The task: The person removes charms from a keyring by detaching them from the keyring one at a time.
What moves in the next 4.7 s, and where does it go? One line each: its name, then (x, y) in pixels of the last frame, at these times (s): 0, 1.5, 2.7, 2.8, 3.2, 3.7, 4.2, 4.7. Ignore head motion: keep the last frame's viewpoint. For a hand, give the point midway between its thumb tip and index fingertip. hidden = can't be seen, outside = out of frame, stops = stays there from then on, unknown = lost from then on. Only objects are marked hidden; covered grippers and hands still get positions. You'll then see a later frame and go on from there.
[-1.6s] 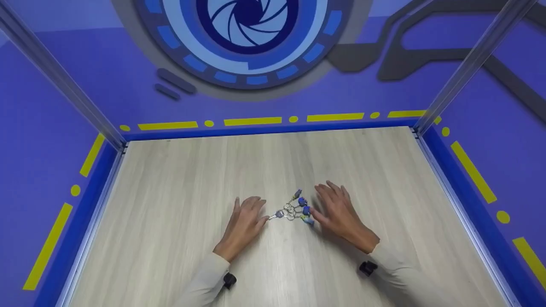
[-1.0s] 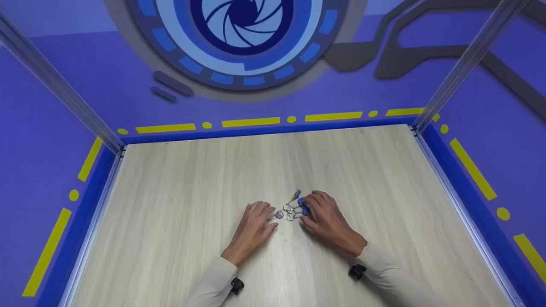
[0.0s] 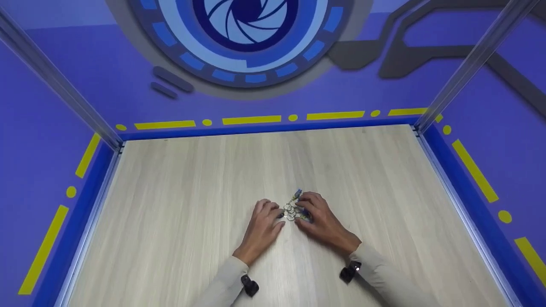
keyring bunch with blue charms: (293, 210) (292, 212) (288, 213) (288, 213) (287, 212) (286, 214) (287, 218) (289, 221)
left hand: (287, 219) (278, 217) (277, 227) (276, 227) (274, 223) (278, 218) (285, 220) (288, 222)

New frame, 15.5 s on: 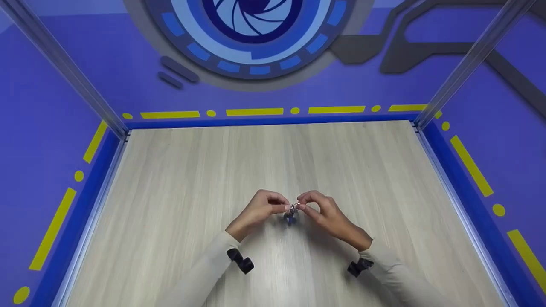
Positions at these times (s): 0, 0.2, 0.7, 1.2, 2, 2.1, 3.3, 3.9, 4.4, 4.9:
right hand: (303, 210) (303, 211) (302, 214) (300, 213) (301, 212) (303, 212) (324, 204) (320, 196) (312, 200) (297, 211)

